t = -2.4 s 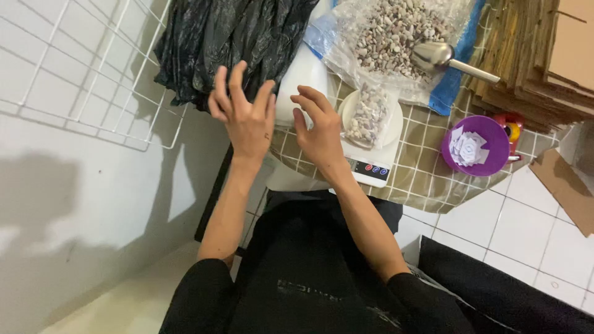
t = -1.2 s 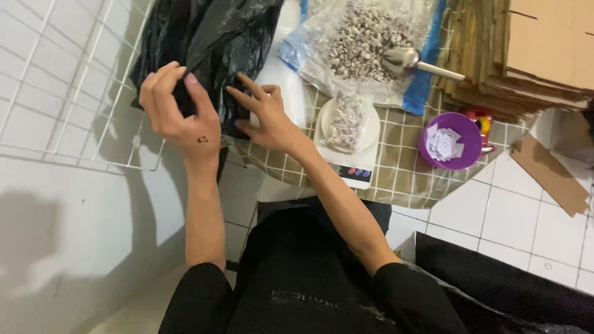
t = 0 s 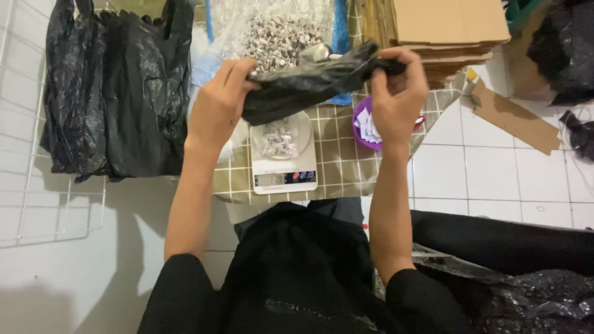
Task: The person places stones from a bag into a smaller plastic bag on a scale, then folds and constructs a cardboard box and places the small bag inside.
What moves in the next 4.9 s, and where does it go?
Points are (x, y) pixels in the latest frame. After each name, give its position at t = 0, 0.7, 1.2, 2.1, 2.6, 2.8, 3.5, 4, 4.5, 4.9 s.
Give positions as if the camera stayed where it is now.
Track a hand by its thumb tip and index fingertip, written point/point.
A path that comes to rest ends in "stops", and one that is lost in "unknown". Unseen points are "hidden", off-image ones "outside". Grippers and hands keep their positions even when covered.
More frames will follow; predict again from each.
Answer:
black plastic bag: (311, 85) (305, 22) (274, 36) (284, 47) (263, 55) (254, 52) (256, 51) (260, 51) (252, 54) (247, 56)
red tape dispenser: (397, 102) (397, 102) (397, 102) (397, 102) (397, 102) (397, 102) (397, 102) (406, 106) stops
left hand: (243, 81)/(253, 68) (212, 19)/(215, 18) (205, 33)/(206, 19) (209, 39)/(212, 30) (191, 32)/(193, 24) (187, 41)/(193, 26) (190, 52)/(196, 30) (191, 51)/(198, 33) (187, 50)/(194, 32) (182, 47)/(185, 30)
right hand: (379, 69)/(382, 55) (377, 37)/(402, 28) (330, 51)/(325, 38) (388, 57)/(380, 41) (349, 87)/(360, 67) (363, 121)/(385, 90) (335, 137)/(403, 99) (396, 126)/(415, 108) (413, 125)/(444, 102) (271, 96)/(281, 70)

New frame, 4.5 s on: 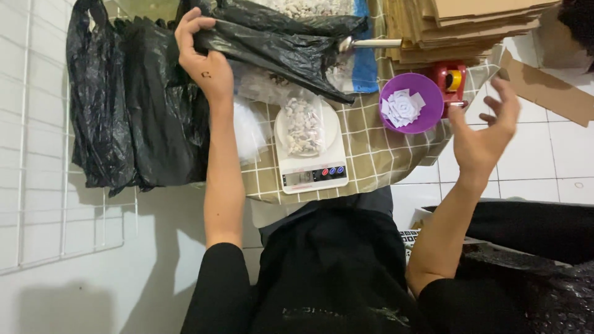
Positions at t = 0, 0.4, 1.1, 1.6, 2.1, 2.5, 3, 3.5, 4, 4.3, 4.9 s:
black plastic bag: (274, 46) (269, 49) (237, 27) (245, 36) (251, 33) (257, 41) (249, 26) (270, 18) (264, 23) (262, 21) (240, 32)
left hand: (208, 49)/(214, 29) (203, 47)/(207, 28) (162, 46)/(159, 28) (147, 9)/outside (187, 17)/(182, 4) (211, 32)/outside (184, 25)/(145, 6) (216, 26)/(215, 11) (185, 30)/(194, 26) (172, 34)/(172, 39) (272, 35)/(272, 25)
right hand: (456, 108)/(492, 80) (299, 89)/(308, 61) (329, 46)/(313, 24) outside (329, 55)/(318, 20) (325, 43)/(318, 42) (309, 28)/(306, 19) (328, 16)/(324, 11) (343, 18)/(329, 4) (345, 15)/outside (317, 86)/(330, 94)

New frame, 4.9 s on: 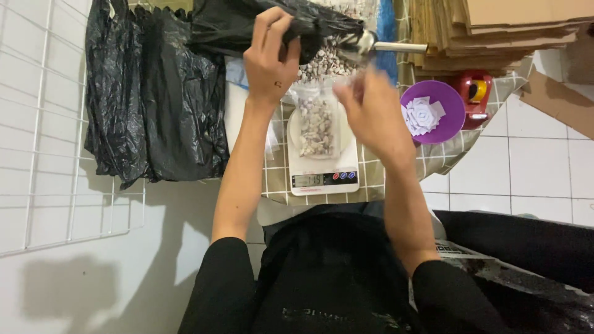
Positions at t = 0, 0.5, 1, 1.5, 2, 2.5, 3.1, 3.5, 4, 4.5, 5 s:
black plastic bag: (260, 28) (263, 27) (317, 24) (323, 41) (326, 38) (333, 38) (341, 47) (353, 75) (359, 73) (360, 76) (354, 71)
small clear bag of stones: (316, 126) (312, 127) (351, 114) (354, 125) (360, 125) (364, 121) (355, 109) hidden hidden hidden hidden
left hand: (293, 32)/(293, 22) (279, 41)/(285, 29) (294, 56)/(328, 53) (305, 95)/(309, 117) (325, 128)/(302, 118) (296, 107)/(305, 76) (319, 138)/(346, 101) (319, 158)/(328, 123) (301, 110)/(314, 75) (332, 165)/(349, 148) (283, 46)/(263, 38)
right hand: (335, 88)/(348, 97) (327, 115)/(331, 127) (372, 100)/(370, 102) (376, 109)/(378, 69) (378, 116)/(386, 79) (382, 107)/(389, 66) (367, 83)/(362, 62) (361, 83)/(356, 66) (371, 100)/(369, 92) (386, 112)/(386, 107) (394, 118)/(396, 116)

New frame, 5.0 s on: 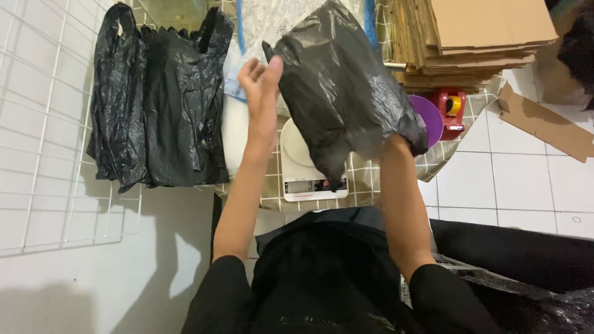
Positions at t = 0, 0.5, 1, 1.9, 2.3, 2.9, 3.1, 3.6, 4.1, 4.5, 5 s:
black plastic bag: (342, 88) (355, 101) (348, 98) (296, 94) (301, 87) (322, 99) (328, 101) (326, 111) (324, 120) (321, 105) (315, 84)
left hand: (276, 64)/(259, 57) (310, 66)/(312, 68) (317, 72)/(314, 72) (296, 66)/(289, 62) (275, 64)/(275, 61) (299, 87)/(293, 66) (299, 98)/(296, 78) (300, 115)/(308, 77) (306, 109)/(308, 91) (305, 81)/(308, 50) (311, 50)/(338, 64)
right hand: (379, 131)/(381, 130) (379, 144)/(384, 146) (346, 123)/(357, 128) (292, 102)/(301, 56) (293, 111)/(297, 90) (325, 112)/(324, 101) (332, 124)/(328, 104) (340, 125)/(322, 89) (331, 121)/(322, 101) (319, 129)/(322, 122) (308, 108)/(321, 98)

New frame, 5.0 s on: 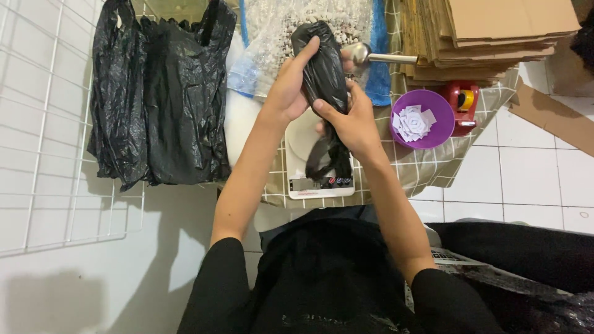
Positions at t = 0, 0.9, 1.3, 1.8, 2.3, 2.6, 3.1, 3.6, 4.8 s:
black plastic bag: (323, 76) (312, 68) (310, 65) (314, 70) (316, 73) (311, 71) (311, 74) (320, 104) (315, 129)
left hand: (319, 40)/(347, 54) (318, 42)/(331, 52) (316, 47)/(310, 61) (319, 52)/(319, 55) (324, 54)/(322, 54) (321, 55)/(315, 59) (310, 49)/(308, 52) (323, 73)/(313, 90) (382, 108)/(378, 106)
right hand: (315, 101)/(328, 90) (332, 97)/(335, 100) (330, 88)/(314, 58) (328, 64)/(328, 44) (331, 61)/(331, 49) (329, 60)/(326, 46) (326, 60)/(318, 65) (336, 86)/(329, 76) (420, 135)/(420, 127)

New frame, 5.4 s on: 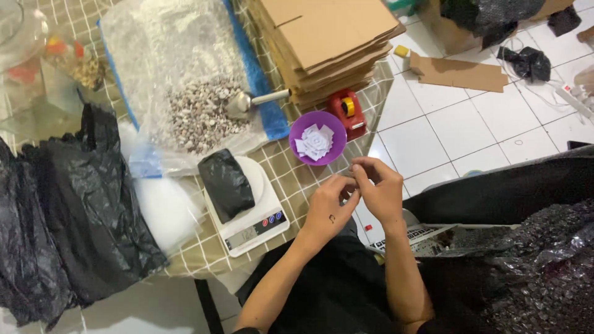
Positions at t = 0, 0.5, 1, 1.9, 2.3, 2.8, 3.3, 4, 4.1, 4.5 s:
flat cardboard box: (325, 20) (325, 20) (318, 2) (116, 79) (124, 92) (131, 100) (136, 105) (166, 108) (168, 108) (170, 110)
left hand: (362, 191)/(359, 187) (329, 75)/(297, 59) (317, 66)/(295, 52) (53, 121)/(79, 96) (77, 132)/(105, 104) (80, 132)/(108, 106) (74, 135)/(114, 109) (104, 134)/(136, 112) (105, 132)/(136, 112) (124, 133)/(137, 119)
right hand: (354, 167)/(352, 161) (393, 44)/(401, 32) (386, 29)/(392, 17) (210, 113)/(218, 92) (205, 112)/(212, 99) (207, 113)/(205, 101) (211, 116)/(193, 85) (213, 104)/(210, 101) stops

